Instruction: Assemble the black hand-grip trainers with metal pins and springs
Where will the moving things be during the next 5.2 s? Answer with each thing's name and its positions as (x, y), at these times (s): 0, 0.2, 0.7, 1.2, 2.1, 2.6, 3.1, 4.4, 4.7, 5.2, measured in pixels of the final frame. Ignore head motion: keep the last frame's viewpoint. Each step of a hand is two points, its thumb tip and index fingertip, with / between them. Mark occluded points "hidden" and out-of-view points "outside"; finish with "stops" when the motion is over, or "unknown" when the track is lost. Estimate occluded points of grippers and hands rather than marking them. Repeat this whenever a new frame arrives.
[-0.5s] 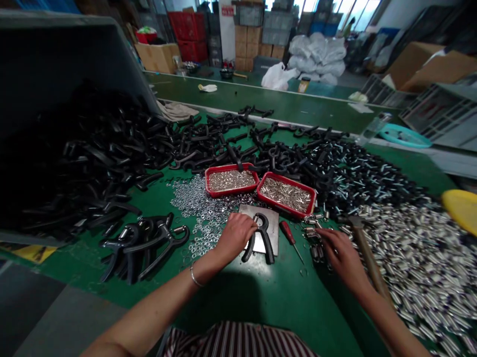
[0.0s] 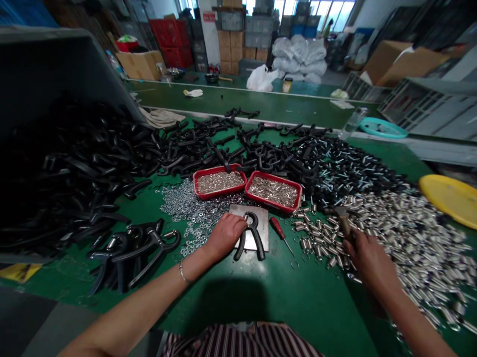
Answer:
wooden-handled hammer: (359, 255) (359, 255) (365, 246) (270, 245) (292, 257) (296, 257) (298, 257) hidden (280, 240) (300, 244)
left hand: (244, 227)/(247, 226) (246, 226)/(246, 229) (238, 216)/(243, 210) (208, 179)/(210, 179) (208, 176)/(211, 174) (246, 210)/(247, 213) (248, 210)/(248, 212) (244, 234)/(244, 231) (242, 243)/(235, 241) (242, 244)/(237, 239)
right hand: (347, 241)/(350, 231) (346, 239)/(350, 235) (352, 231)/(341, 232) (274, 250)/(278, 256) (287, 255)/(282, 262) (289, 247)/(284, 255) (289, 246)/(284, 254) unknown

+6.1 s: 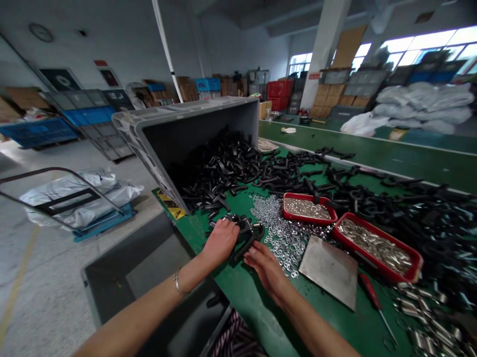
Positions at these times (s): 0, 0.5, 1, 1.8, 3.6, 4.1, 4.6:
bunch of black hand-grip trainers: (238, 234) (223, 234) (222, 232) (228, 256) (175, 282) (183, 282) (196, 281)
left hand: (232, 232)/(234, 231) (214, 234)/(211, 234) (216, 230)/(219, 233) (236, 293)/(242, 266) (173, 281)/(178, 277) unknown
right hand: (251, 248)/(250, 239) (234, 233)/(235, 230) (220, 238)/(230, 229) (243, 219)/(228, 231) (177, 311)/(177, 322) (192, 326)/(194, 331) (223, 317)/(214, 313)

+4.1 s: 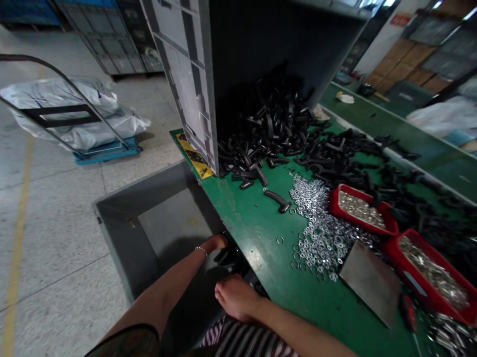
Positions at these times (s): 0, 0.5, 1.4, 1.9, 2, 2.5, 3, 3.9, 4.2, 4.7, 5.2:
bunch of black hand-grip trainers: (211, 253) (237, 267) hidden hidden hidden hidden hidden hidden hidden hidden hidden
short black grip handle: (277, 200) (277, 200) (277, 200) (277, 200) (277, 200) (277, 200) (277, 200) (349, 240) (384, 282) (425, 322) (389, 284)
silver metal spring: hidden hidden hidden hidden (468, 339) (431, 305) (433, 311) (439, 306) (436, 303) (442, 310) (408, 264)
right hand: (216, 294)/(216, 297) (272, 318)/(258, 307) outside/(451, 353) (455, 342)/(450, 342) (474, 349)/(465, 345) (462, 312)/(445, 313) (448, 313)/(427, 308) (453, 309)/(440, 303) (453, 309)/(441, 304) (464, 324)/(440, 309) outside

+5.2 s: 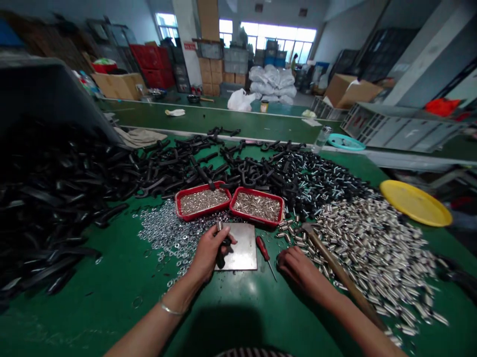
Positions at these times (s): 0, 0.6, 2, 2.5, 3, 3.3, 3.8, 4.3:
short black grip handle: (223, 250) (233, 250) hidden hidden (244, 241) (237, 249) (238, 253) (237, 255)
silver metal spring: (220, 226) (228, 230) hidden hidden (237, 232) (235, 239) (229, 236) (230, 241)
right hand: (282, 265)/(282, 269) (240, 240)/(240, 240) (272, 232)/(270, 226) unknown

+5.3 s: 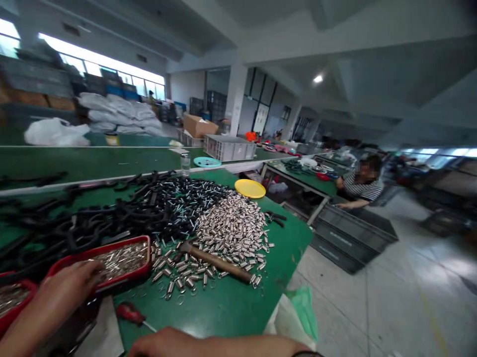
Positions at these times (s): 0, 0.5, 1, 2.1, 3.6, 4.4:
wooden-handled hammer: (215, 262) (215, 262) (212, 265) (165, 289) (189, 292) (189, 292)
short black grip handle: hidden hidden hidden outside (102, 327) (127, 355)
silver metal spring: hidden hidden hidden (76, 342) (107, 297) (131, 296)
right hand: outside (177, 297)/(180, 294) (195, 259)/(189, 255) (130, 306)/(135, 304) (107, 304)/(98, 317) (117, 300)/(116, 312)

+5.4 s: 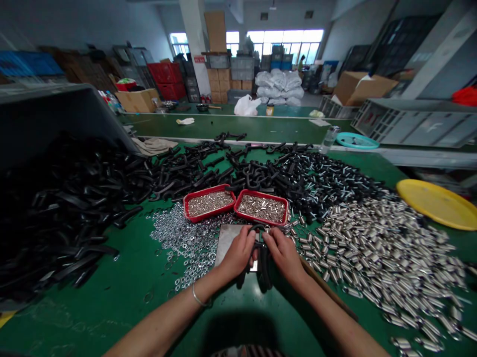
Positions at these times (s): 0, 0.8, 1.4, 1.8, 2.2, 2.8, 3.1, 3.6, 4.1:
wooden-handled hammer: (317, 281) (317, 281) (317, 281) (317, 281) (317, 281) (313, 281) (311, 282) (305, 262) (294, 244)
short black grip handle: (264, 269) (243, 259) (242, 257) (242, 257) (242, 257) (243, 258) (245, 255) (249, 251) (249, 251)
long hooked black grip handle: (247, 252) (235, 243) (234, 241) (234, 241) (235, 242) (237, 240) stops
left hand: (255, 232)/(258, 232) (247, 232)/(245, 230) (252, 202)/(253, 204) (242, 204)/(246, 203) (247, 227)/(246, 231) (242, 234)/(240, 238) (245, 236)/(242, 238) (247, 257)/(249, 238) (245, 255)/(246, 235)
right hand: (265, 234)/(267, 242) (261, 225)/(260, 221) (263, 204)/(263, 206) (271, 204)/(267, 201) (257, 226)/(258, 232) (253, 227)/(256, 228) (267, 232)/(270, 231) (289, 254)/(289, 250) (275, 240)/(272, 234)

